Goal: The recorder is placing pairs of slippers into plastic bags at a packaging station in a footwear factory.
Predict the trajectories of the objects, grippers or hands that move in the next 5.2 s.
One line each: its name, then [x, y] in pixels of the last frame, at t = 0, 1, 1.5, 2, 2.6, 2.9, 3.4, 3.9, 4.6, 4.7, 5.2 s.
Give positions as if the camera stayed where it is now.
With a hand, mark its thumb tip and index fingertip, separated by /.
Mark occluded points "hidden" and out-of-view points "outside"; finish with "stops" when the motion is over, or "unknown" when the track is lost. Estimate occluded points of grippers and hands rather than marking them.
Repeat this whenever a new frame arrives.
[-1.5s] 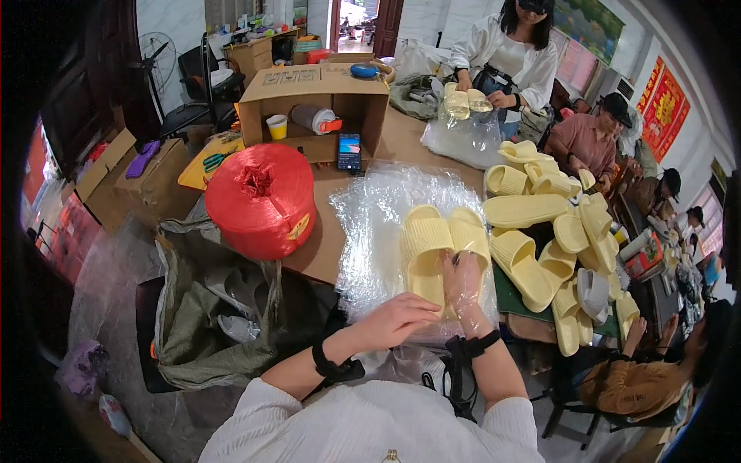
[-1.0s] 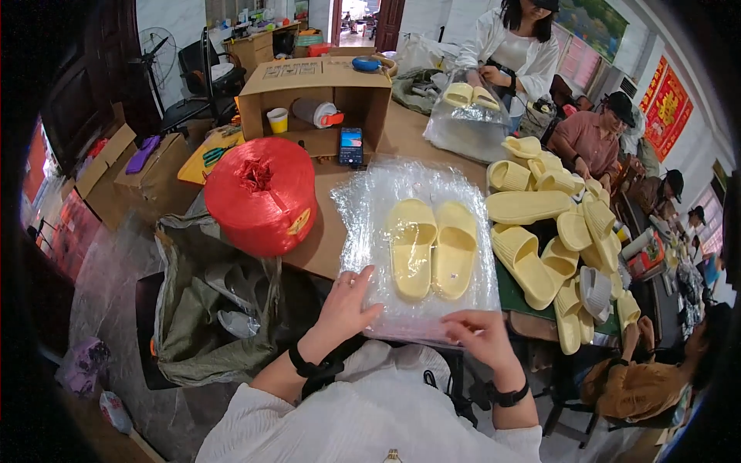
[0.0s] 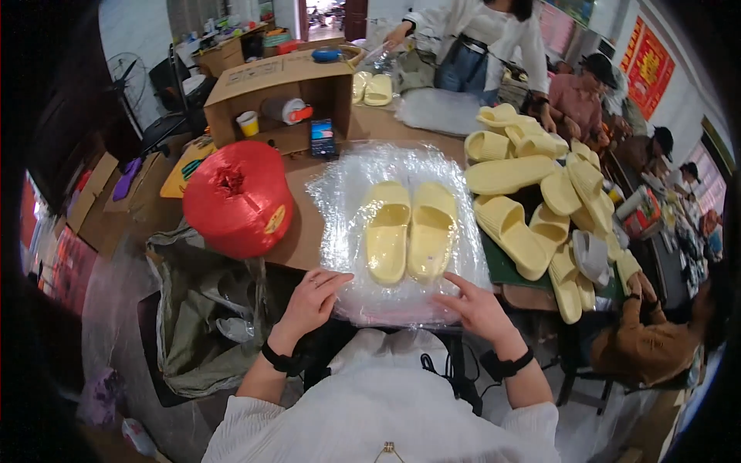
first pair of yellow slippers: [410, 231] [410, 231] [413, 231] [420, 236] [428, 250] [257, 208] [211, 292] [245, 278] hidden hidden hidden
first clear plastic bag: [408, 245] [410, 229] [410, 223] [421, 230] [433, 244] [259, 201] [213, 297] [244, 283] hidden hidden hidden
left hand: [331, 295]/[350, 277] [354, 261]/[348, 274] [389, 262]/[374, 255] [391, 276]/[399, 260] [409, 310]/[411, 286] [278, 283]/[265, 262] [233, 299]/[229, 295] [277, 279]/[274, 276] [354, 281]/[353, 254] [367, 281]/[368, 252] [398, 281]/[398, 252]
right hand: [464, 309]/[442, 296] [453, 262]/[471, 246] [443, 267]/[461, 255] [462, 276]/[470, 262] [438, 315]/[456, 285] [440, 311]/[455, 278] [444, 305]/[458, 280] [441, 304]/[457, 280] [435, 301]/[450, 279] [436, 302]/[449, 279] [510, 224]/[512, 209]

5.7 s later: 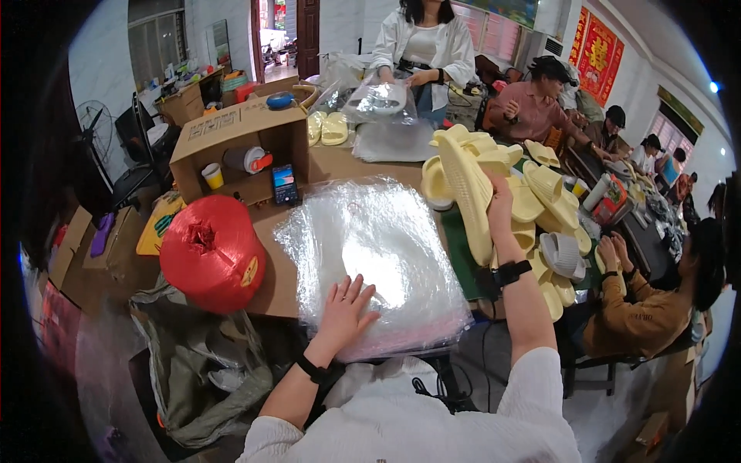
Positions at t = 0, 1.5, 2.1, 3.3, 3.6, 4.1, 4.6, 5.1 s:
second pair of yellow slippers: [475, 197] [343, 289] [385, 260] [434, 274] [462, 309] [462, 322] [464, 324] [511, 328]
left hand: [377, 314]/[371, 287] [374, 311]/[380, 289] [377, 311]/[371, 285] [381, 315]/[373, 287] [383, 331]/[378, 291] [391, 343]/[387, 298] [395, 339]/[389, 303] [383, 303]/[382, 296]
right hand: [480, 184]/[479, 169] [364, 299]/[391, 260] [414, 278]/[420, 260] [442, 270]/[454, 278] [477, 304]/[479, 303] [477, 322]/[479, 320] [480, 324]/[479, 317] [522, 335]/[526, 315]

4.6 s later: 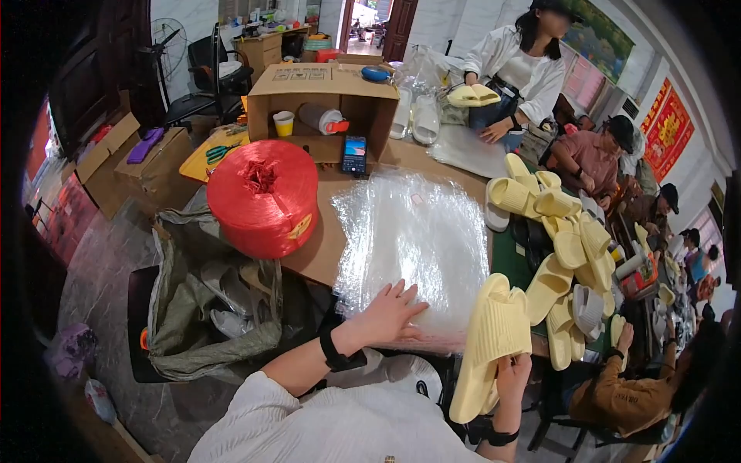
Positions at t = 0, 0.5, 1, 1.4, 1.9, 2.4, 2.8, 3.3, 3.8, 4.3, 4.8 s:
second pair of yellow slippers: [493, 344] [529, 362] [526, 364] [506, 358] [465, 347] [453, 326] [443, 275] [432, 259] stops
second clear plastic bag: [419, 257] [435, 258] [448, 264] [444, 260] [426, 255] [426, 263] [433, 266] [430, 256] [449, 267] stops
left hand: [418, 337]/[424, 301] [421, 300]/[421, 293] [415, 287]/[417, 289] [421, 288]/[424, 292] [430, 284]/[433, 280] [450, 316]/[460, 295] [450, 338]/[467, 317] [400, 340]/[422, 301] [370, 321]/[375, 293] [355, 285]/[361, 291] [367, 294]/[368, 297]
right hand: [501, 349]/[501, 342] [531, 372]/[540, 355] [520, 369]/[530, 349] [497, 365]/[501, 342] [471, 349]/[476, 349] [453, 329]/[459, 330] [443, 272]/[450, 283] [427, 307]/[445, 280] [497, 306]/[493, 302] [477, 313]/[477, 311] [484, 313]/[482, 311]

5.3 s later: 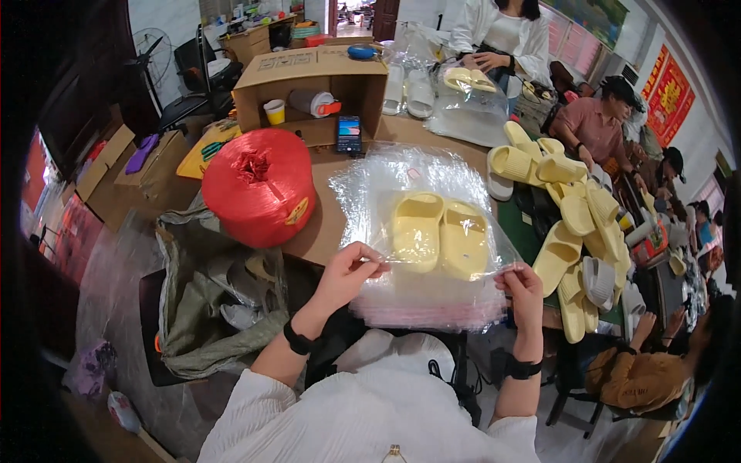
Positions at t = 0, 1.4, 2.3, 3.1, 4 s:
second pair of yellow slippers: [440, 235] [294, 179] [219, 299] [247, 265] [247, 265]
second clear plastic bag: [437, 229] [302, 176] [220, 299] hidden [245, 274]
left hand: [375, 265]/[377, 262] [294, 265]/[275, 240] [236, 298]/[238, 293] [237, 262]/[214, 261] [408, 285]/[410, 259]
right hand: [503, 276]/[500, 272] [448, 301]/[466, 269] [444, 300]/[460, 277] [439, 300]/[456, 278] [538, 223]/[548, 216]

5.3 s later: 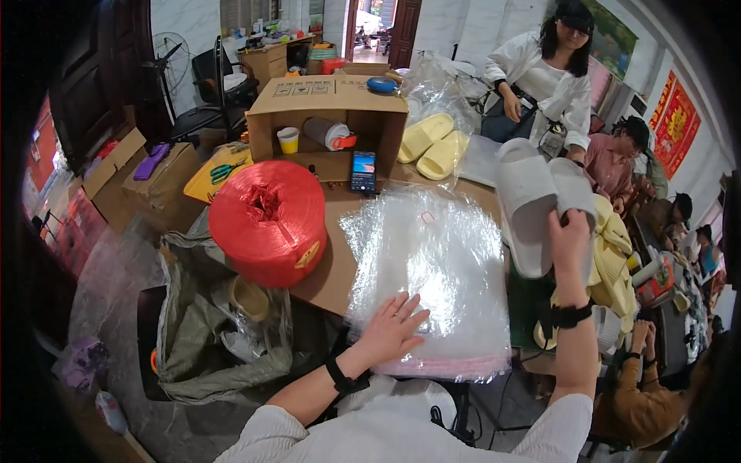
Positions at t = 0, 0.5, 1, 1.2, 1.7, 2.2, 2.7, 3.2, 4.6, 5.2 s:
pair of gray slippers: [544, 206] [459, 293] [466, 301] [467, 314] [503, 327] [511, 372] [503, 392] [496, 375] [464, 349] [441, 288]
third clear plastic bag: [434, 284] [434, 284] [434, 284] [434, 284] [434, 284] [431, 282] [434, 267] [435, 268] [438, 282] [434, 289]
left hand: [421, 339]/[425, 311] [422, 338]/[423, 313] [422, 338]/[424, 311] [421, 340]/[424, 309] [421, 356]/[431, 314] [430, 360]/[442, 330] [445, 315]/[440, 312] [432, 308]/[435, 307] [468, 355]/[484, 340] [439, 365]/[461, 352]
right hand: [552, 213]/[560, 221] [466, 289]/[479, 283] [472, 293]/[482, 299] [470, 310]/[483, 314] [513, 331]/[516, 338] [523, 375]/[523, 370] [504, 392]/[505, 374] [507, 380]/[511, 372] [471, 355]/[478, 350] [448, 338]/[461, 311]

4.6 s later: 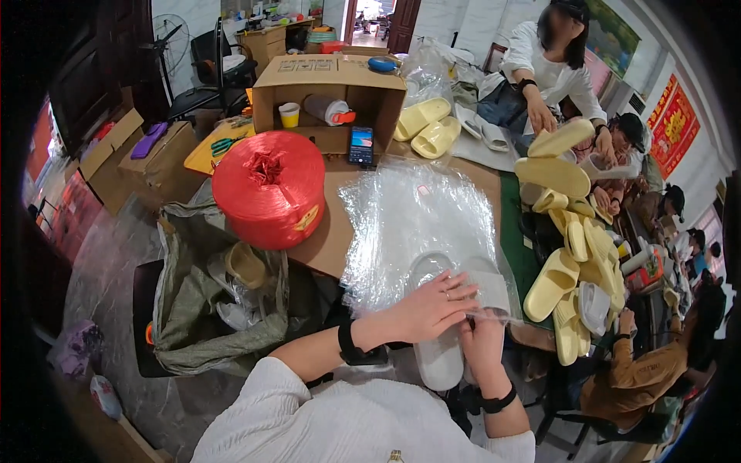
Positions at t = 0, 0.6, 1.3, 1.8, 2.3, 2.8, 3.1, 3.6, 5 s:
pair of gray slippers: [456, 315] [434, 254] [432, 263] [432, 263] [435, 265] [450, 245] [439, 256] [451, 259] [419, 233]
third clear plastic bag: [431, 249] [427, 254] [430, 263] [432, 264] [435, 265] [446, 254] [435, 258] [448, 255] [419, 237]
left hand: [460, 317]/[475, 303] [433, 325]/[453, 313] [394, 301]/[374, 306] [393, 301]/[381, 297] [377, 292]/[371, 293] [393, 252]/[396, 250] [379, 288]/[380, 288] [374, 284]/[382, 282] [378, 307]/[374, 278]
right hand: [463, 320]/[469, 316] [440, 303]/[453, 277] [471, 301]/[476, 295] [483, 289]/[477, 296] [489, 289]/[476, 297] [511, 265]/[504, 269] [481, 306]/[476, 307] [503, 299]/[502, 298] [442, 343]/[458, 315]

